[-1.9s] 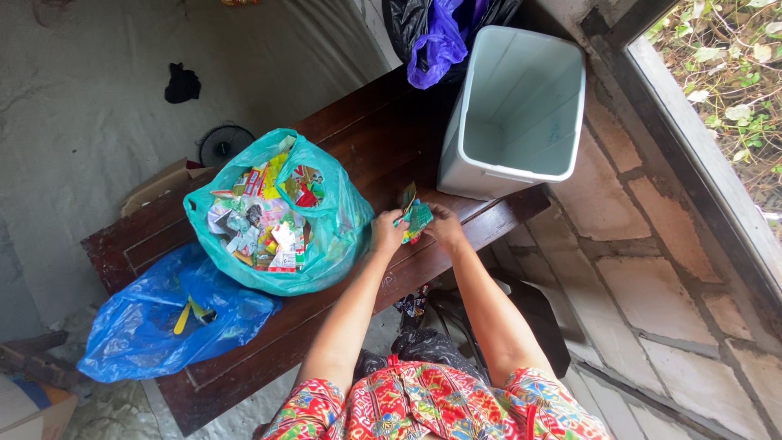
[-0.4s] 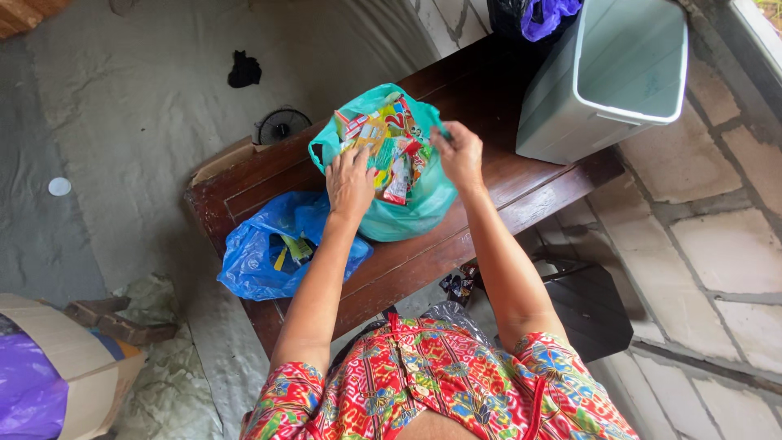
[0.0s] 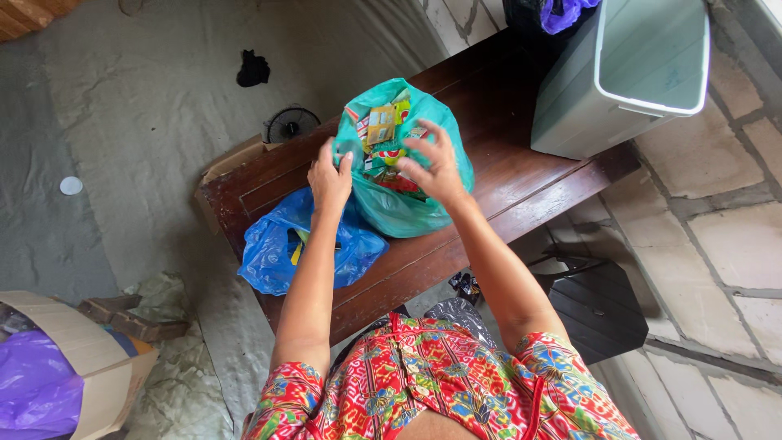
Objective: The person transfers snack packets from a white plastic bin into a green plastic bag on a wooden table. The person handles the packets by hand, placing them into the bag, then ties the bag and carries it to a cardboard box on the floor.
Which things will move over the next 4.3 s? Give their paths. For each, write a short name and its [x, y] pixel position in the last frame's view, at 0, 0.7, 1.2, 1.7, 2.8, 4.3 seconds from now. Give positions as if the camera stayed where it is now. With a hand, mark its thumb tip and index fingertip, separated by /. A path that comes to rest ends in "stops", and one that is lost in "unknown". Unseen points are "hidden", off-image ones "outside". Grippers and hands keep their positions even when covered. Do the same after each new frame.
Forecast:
blue plastic bag: [299, 244] [299, 244] [299, 244] [321, 250] [321, 225] [330, 220]
left hand: [350, 152]/[332, 135] [349, 150]/[355, 142] [285, 187]/[274, 175] [290, 262]/[257, 263] [357, 218]/[288, 186] [393, 166]/[357, 150]
right hand: [401, 163]/[406, 143] [403, 153]/[407, 141] [363, 157]/[381, 119] [353, 224]/[334, 200] [353, 159]/[362, 126] [404, 166]/[428, 126]

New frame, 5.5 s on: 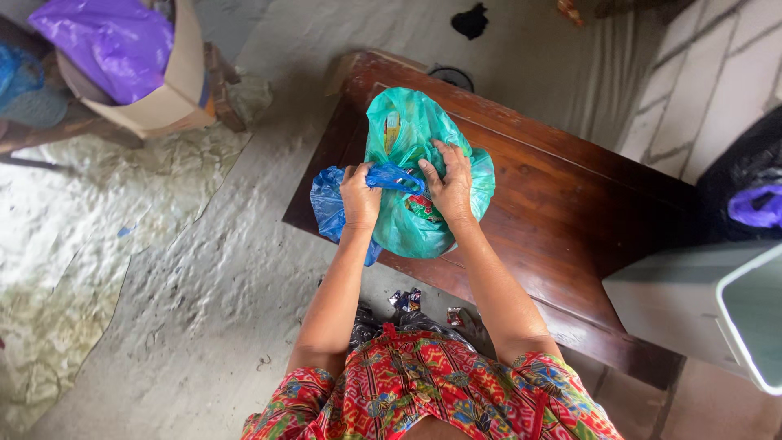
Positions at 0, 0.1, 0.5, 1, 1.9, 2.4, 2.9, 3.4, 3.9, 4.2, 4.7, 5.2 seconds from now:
green plastic bag of snack packets: [424, 171] [401, 172] [258, 179] [80, 231] outside outside outside outside outside outside outside outside
blue plastic bag: [336, 205] [319, 211] [211, 236] [77, 314] outside outside outside outside outside outside outside outside
left hand: [380, 177]/[374, 164] [360, 178]/[352, 166] [237, 192]/[221, 181] [76, 259]/[49, 251] outside outside outside outside outside outside outside outside
right hand: [420, 163]/[434, 141] [396, 163]/[409, 140] [261, 168]/[268, 142] [82, 221]/[77, 195] outside outside outside outside outside outside outside outside

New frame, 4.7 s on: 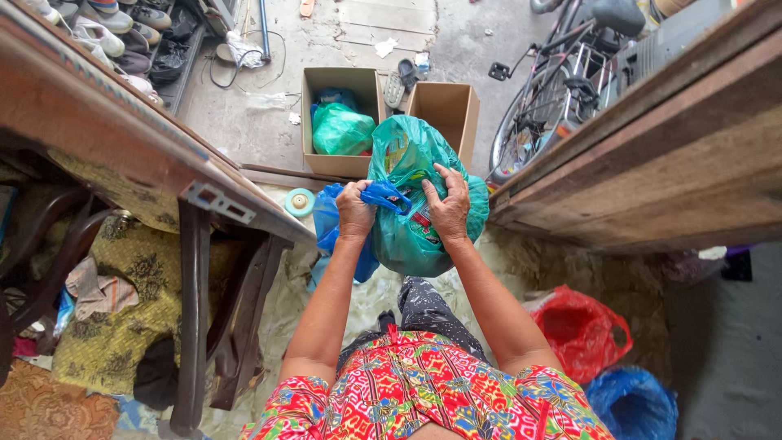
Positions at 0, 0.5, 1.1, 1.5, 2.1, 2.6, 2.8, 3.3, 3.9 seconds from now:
green plastic bag of snack packets: [422, 196] [416, 112] [389, 63] [373, 59] [358, 79] [344, 105] stops
blue plastic bag: [332, 222] [335, 151] [320, 98] [319, 92] [320, 107] [324, 140] stops
left hand: [377, 191]/[373, 183] [371, 115]/[368, 106] [348, 67]/[346, 58] [337, 64]/[335, 59] [331, 89]/[328, 86] [329, 128]/[323, 124] [326, 119]/[318, 116] [318, 90]/[312, 87] [326, 94]/[319, 91]
right hand: [424, 183]/[436, 166] [416, 92]/[425, 75] [388, 43]/[396, 30] [369, 40]/[375, 29] [355, 67]/[358, 57] [347, 124]/[346, 110] [346, 119]/[347, 103] [341, 90]/[346, 74] [354, 85]/[357, 64]

